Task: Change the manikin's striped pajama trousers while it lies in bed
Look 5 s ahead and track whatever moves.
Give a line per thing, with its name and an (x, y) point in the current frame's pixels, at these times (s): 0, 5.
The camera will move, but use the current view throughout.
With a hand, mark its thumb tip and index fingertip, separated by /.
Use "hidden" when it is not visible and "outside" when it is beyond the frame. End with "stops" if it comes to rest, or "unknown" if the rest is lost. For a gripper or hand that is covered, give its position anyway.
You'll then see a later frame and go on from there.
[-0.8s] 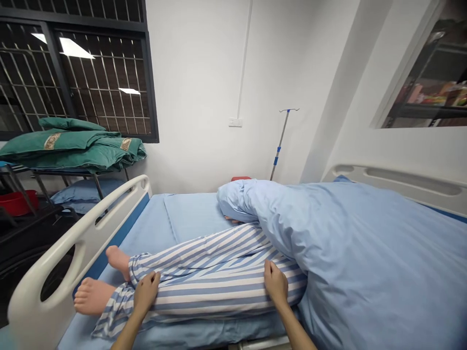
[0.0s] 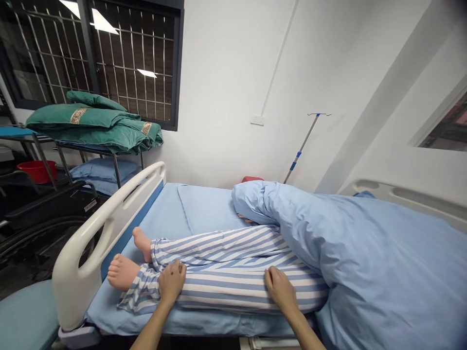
manikin in striped pajamas: (233, 270) (258, 259)
right hand: (267, 270)/(269, 277) (167, 220)/(173, 214)

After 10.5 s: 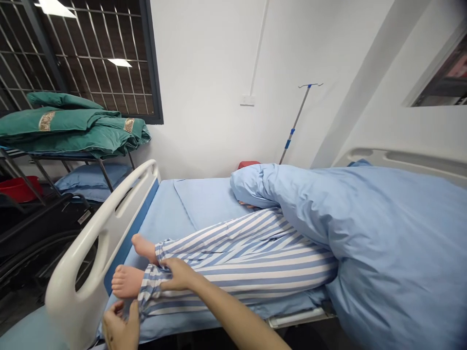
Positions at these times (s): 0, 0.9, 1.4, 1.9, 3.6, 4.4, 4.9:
manikin in striped pajamas: (244, 261) (244, 254) (249, 236) (283, 221) (270, 232) (274, 229) (253, 251)
left hand: (137, 294)/(130, 296) (175, 249)/(173, 252) (173, 219)/(173, 220) (229, 131)/(204, 124) (190, 180)/(169, 180) (197, 168)/(175, 164) (146, 253)/(136, 255)
right hand: (161, 286)/(160, 264) (173, 256)/(172, 242) (171, 232)/(174, 218) (219, 160)/(220, 145) (188, 203)/(192, 186) (196, 191)/(198, 175) (172, 254)/(174, 238)

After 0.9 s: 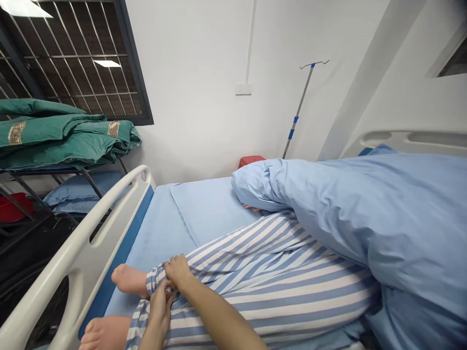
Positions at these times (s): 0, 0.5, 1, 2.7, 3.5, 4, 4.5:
manikin in striped pajamas: (255, 277) (261, 259) (319, 264) (293, 268) (299, 264) (266, 276) (271, 273)
left hand: (170, 279)/(167, 284) (163, 247)/(163, 246) (219, 129)/(178, 120) (170, 207)/(139, 209) (177, 189)/(145, 185) (128, 296)/(118, 298) unknown
right hand: (169, 285)/(167, 267) (161, 263)/(165, 241) (210, 173)/(210, 148) (173, 235)/(179, 207) (181, 219)/(186, 192) (164, 294)/(167, 269) (160, 285)/(168, 254)

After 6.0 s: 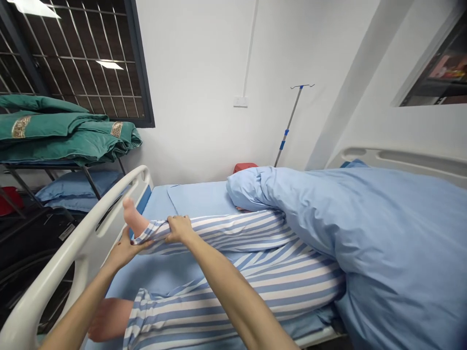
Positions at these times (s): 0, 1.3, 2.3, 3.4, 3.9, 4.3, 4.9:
manikin in striped pajamas: (244, 258) (240, 269) (237, 275) (250, 273) (247, 271) stops
right hand: (165, 242)/(169, 224) (178, 277)/(180, 263) (222, 288)/(223, 286) (224, 289)/(225, 289) stops

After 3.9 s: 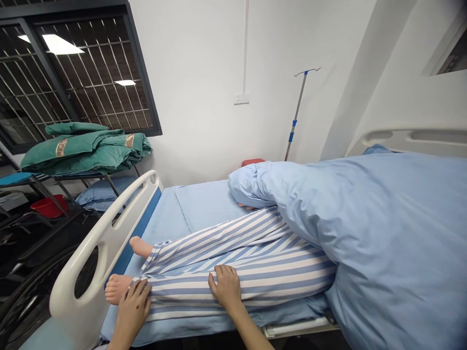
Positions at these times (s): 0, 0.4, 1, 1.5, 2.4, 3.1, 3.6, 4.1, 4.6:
manikin in striped pajamas: (241, 261) (241, 261) (241, 261) (241, 261) (234, 264) (236, 264) (234, 264) (235, 260) (240, 249)
left hand: (145, 296)/(151, 287) (150, 291)/(153, 282) (167, 286)/(172, 282) (170, 273)/(175, 274) (138, 300)/(132, 302) (143, 305)/(143, 302) (145, 307)/(146, 305) (152, 285)/(154, 284) (167, 254)/(172, 246)
right hand: (213, 274)/(215, 274) (213, 274)/(215, 274) (214, 274)/(215, 275) (214, 274)/(215, 274) (212, 274)/(213, 271) (178, 265)/(178, 253) (144, 267)/(150, 252) (172, 250)/(171, 247) (214, 255)/(215, 253)

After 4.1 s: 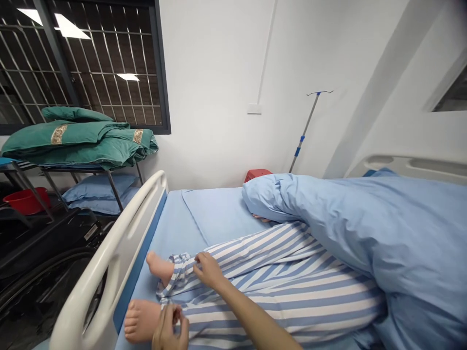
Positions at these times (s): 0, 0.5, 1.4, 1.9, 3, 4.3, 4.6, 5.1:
manikin in striped pajamas: (270, 282) (267, 266) (289, 229) (285, 242) (287, 223) (284, 219) (279, 224) (275, 254)
left hand: (180, 314)/(182, 314) (185, 270)/(189, 260) (243, 248)/(238, 244) (194, 241)/(196, 232) (236, 253)/(231, 240) (237, 254)/(233, 242) (211, 241)/(210, 229) (184, 253)/(190, 241)
right hand: (196, 267)/(194, 263) (244, 274)/(245, 272) (287, 211)/(286, 206) (255, 235)/(253, 235) (283, 212)/(282, 208) (286, 216)/(283, 212) (269, 220)/(269, 219) (242, 249)/(239, 250)

